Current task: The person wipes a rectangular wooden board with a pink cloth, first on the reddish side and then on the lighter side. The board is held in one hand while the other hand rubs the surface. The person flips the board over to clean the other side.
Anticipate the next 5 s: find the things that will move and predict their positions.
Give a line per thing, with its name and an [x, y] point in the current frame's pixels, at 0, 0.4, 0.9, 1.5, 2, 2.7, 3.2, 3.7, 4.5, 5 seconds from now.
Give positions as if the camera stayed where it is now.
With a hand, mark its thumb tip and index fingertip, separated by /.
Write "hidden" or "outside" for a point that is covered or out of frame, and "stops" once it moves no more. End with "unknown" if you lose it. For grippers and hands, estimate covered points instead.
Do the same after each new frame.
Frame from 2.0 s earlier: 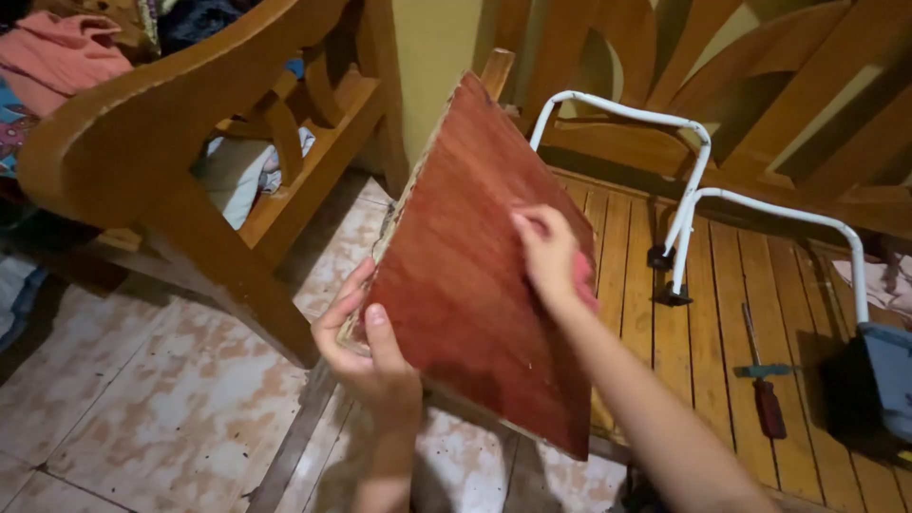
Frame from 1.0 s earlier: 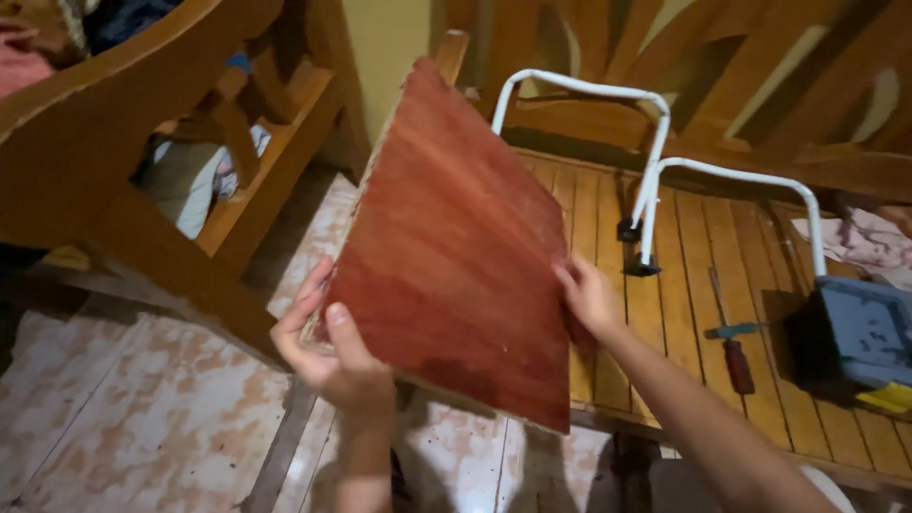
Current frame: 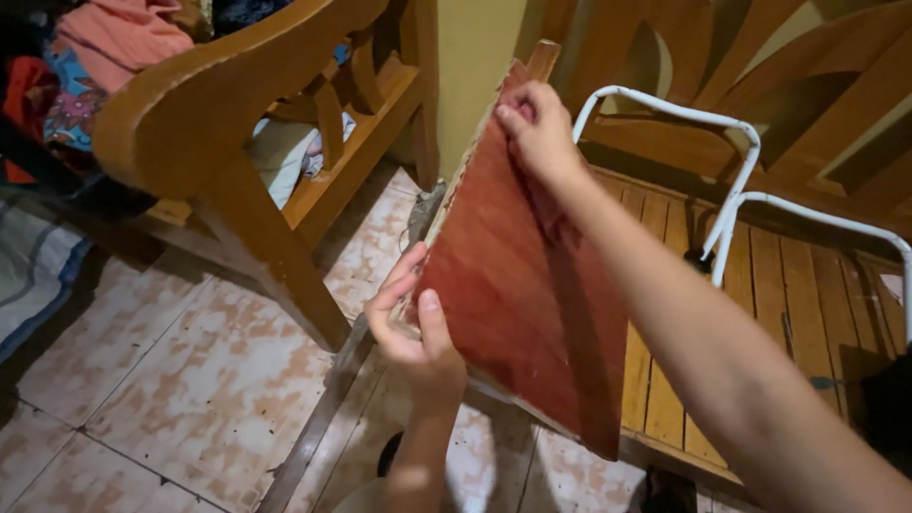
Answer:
reddish wooden board: [520, 264] [522, 261] [519, 259] [530, 265] [530, 270] [527, 272] [536, 272] [541, 260] [533, 295] [470, 302]
pink wiping cloth: [549, 200] [570, 199] [564, 194] [556, 260] [579, 299] [561, 345] [631, 424] [611, 408] [568, 512] [653, 426]
left hand: [428, 293]/[409, 279] [427, 294]/[411, 280] [424, 291]/[409, 276] [428, 292]/[409, 274] [429, 289]/[410, 271] [419, 299]/[404, 284] [423, 289]/[408, 277] [425, 292]/[408, 273] [409, 399]/[376, 379] outside/[506, 493]
right hand: [502, 112]/[510, 107] [487, 158]/[485, 143] [491, 193]/[489, 176] [460, 270]/[457, 254] [495, 312]/[490, 295] [481, 360]/[480, 347] [597, 422]/[596, 415] [616, 318]/[618, 314] [597, 438]/[577, 455] [655, 350]/[649, 355]

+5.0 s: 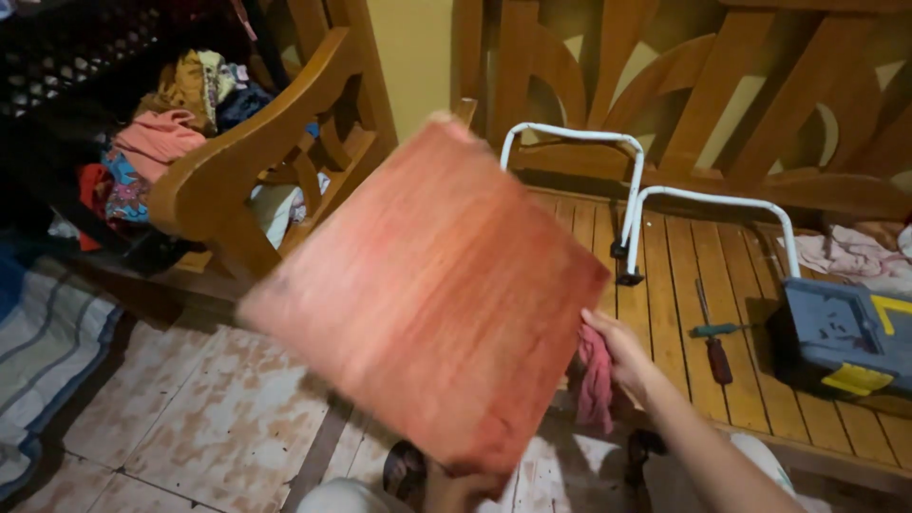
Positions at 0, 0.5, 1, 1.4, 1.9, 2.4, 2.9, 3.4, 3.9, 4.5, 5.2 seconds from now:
reddish wooden board: [435, 296] [448, 268] [472, 248] [445, 250] [442, 249] stops
pink wiping cloth: [594, 376] [538, 369] [545, 333] [441, 283] [446, 280] [490, 316] [445, 282] [439, 296] [447, 297] [443, 299] [450, 290]
left hand: [491, 477]/[483, 450] [528, 406]/[515, 389] [368, 328]/[346, 315] [334, 278]/[351, 252] [344, 279]/[358, 253] [348, 278]/[354, 251] [352, 281]/[353, 255] [378, 271]/[350, 253] stops
right hand: [586, 314]/[584, 320] [520, 319]/[521, 324] [501, 317]/[505, 308] [375, 294]/[367, 281] [400, 302]/[395, 289] [449, 324]/[443, 313] [402, 303]/[393, 286] [392, 220]/[391, 214] [396, 238]/[394, 231] [397, 236]/[390, 228] [394, 246]/[390, 240]

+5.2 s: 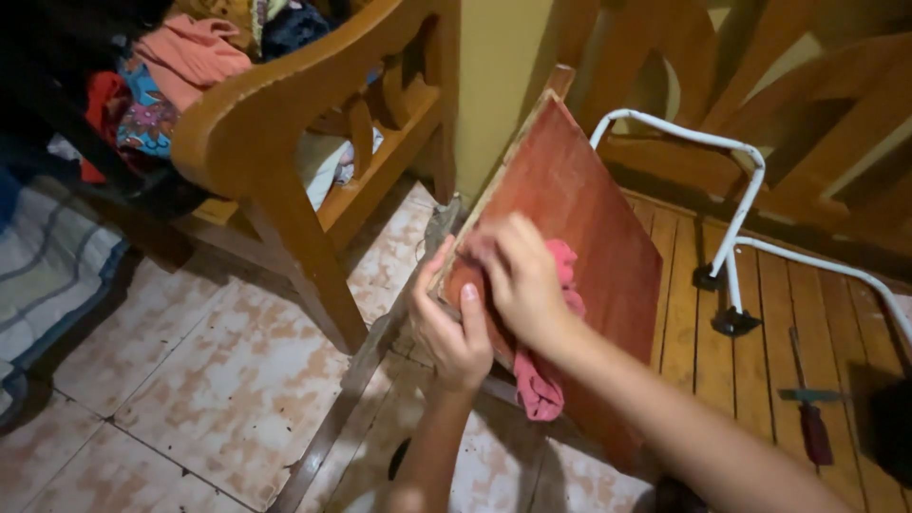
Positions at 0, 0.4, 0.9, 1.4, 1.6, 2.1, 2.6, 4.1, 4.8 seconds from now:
pink wiping cloth: [553, 321] [548, 285] [564, 308] [602, 293] [595, 275] [584, 306] [588, 326] [575, 337] [556, 308]
right hand: [484, 249]/[481, 241] [511, 173]/[514, 168] [520, 225]/[519, 217] [542, 263]/[542, 254] [553, 235]/[565, 220] [547, 244]/[549, 236] [529, 347]/[525, 331] [521, 349]/[518, 338] [487, 301]/[487, 284]

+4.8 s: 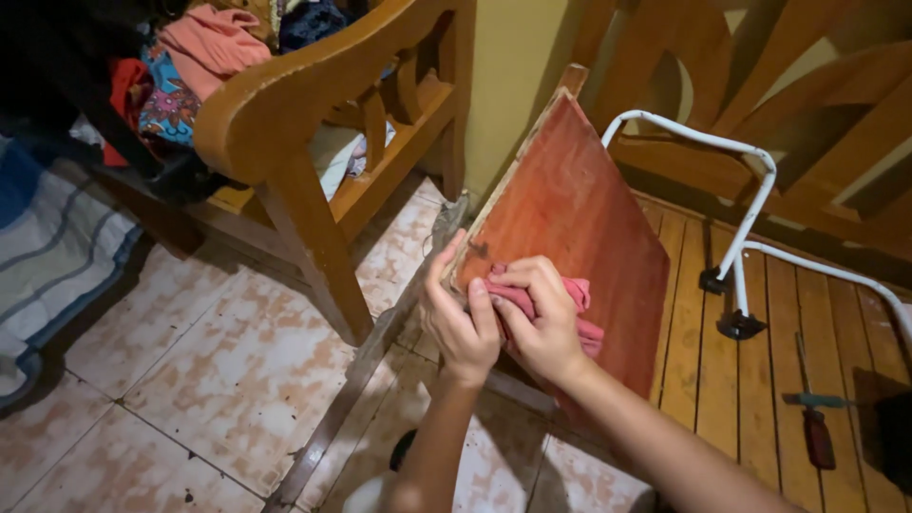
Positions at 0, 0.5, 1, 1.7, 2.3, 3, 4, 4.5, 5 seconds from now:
pink wiping cloth: [564, 306] [569, 308] [567, 308] [564, 308] [578, 240] [598, 224] [607, 247] [619, 305] [620, 303]
right hand: [496, 297]/[497, 280] [496, 294]/[497, 282] [515, 254]/[526, 240] [525, 245]/[535, 230] [533, 172]/[536, 161] [543, 166]/[544, 147] [577, 220]/[580, 214] [557, 275]/[555, 265] [554, 274]/[555, 261]

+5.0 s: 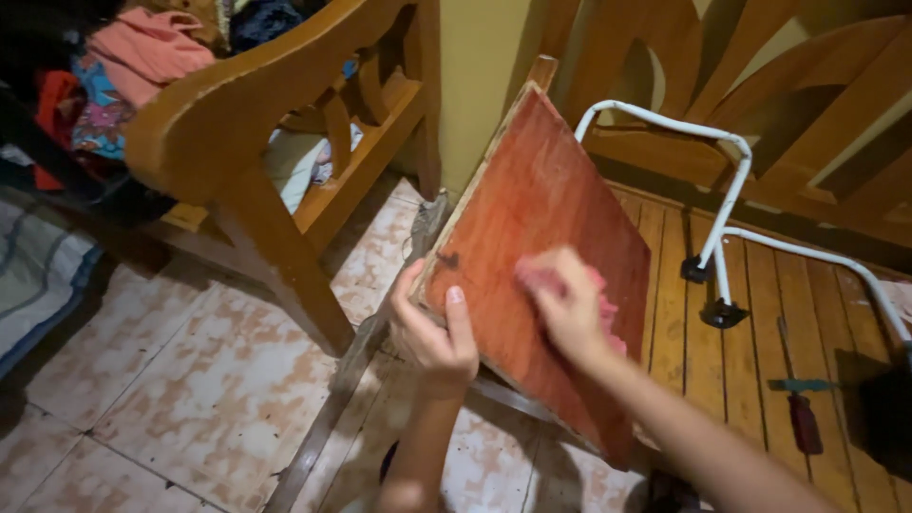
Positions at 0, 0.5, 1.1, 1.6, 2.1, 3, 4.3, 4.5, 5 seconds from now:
pink wiping cloth: [596, 302] [578, 353] [571, 353] [586, 356] [597, 362] [687, 397] [560, 242] [554, 245] [545, 258]
right hand: [527, 276]/[527, 263] [513, 376]/[503, 348] [506, 359]/[498, 340] [531, 383]/[522, 359] [539, 365]/[531, 351] [685, 304]/[682, 281] [483, 204]/[482, 191] [462, 229]/[461, 217] [459, 247]/[454, 234]

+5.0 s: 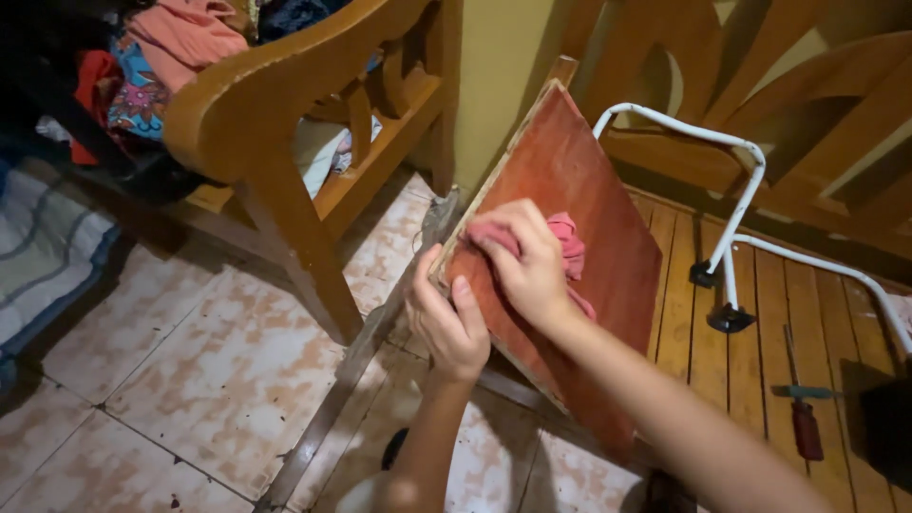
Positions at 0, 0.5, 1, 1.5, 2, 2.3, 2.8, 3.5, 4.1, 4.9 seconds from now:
pink wiping cloth: [563, 254] [583, 241] [587, 237] [598, 248] [607, 265] [610, 270] [617, 281] [618, 233] [614, 221] [604, 203]
right hand: [480, 240]/[476, 227] [509, 181]/[511, 171] [517, 166]/[517, 155] [530, 199]/[531, 184] [540, 231]/[540, 220] [547, 231]/[548, 219] [565, 198]/[570, 188] [558, 204]/[558, 194] [549, 187]/[550, 176] [550, 125]/[552, 120]

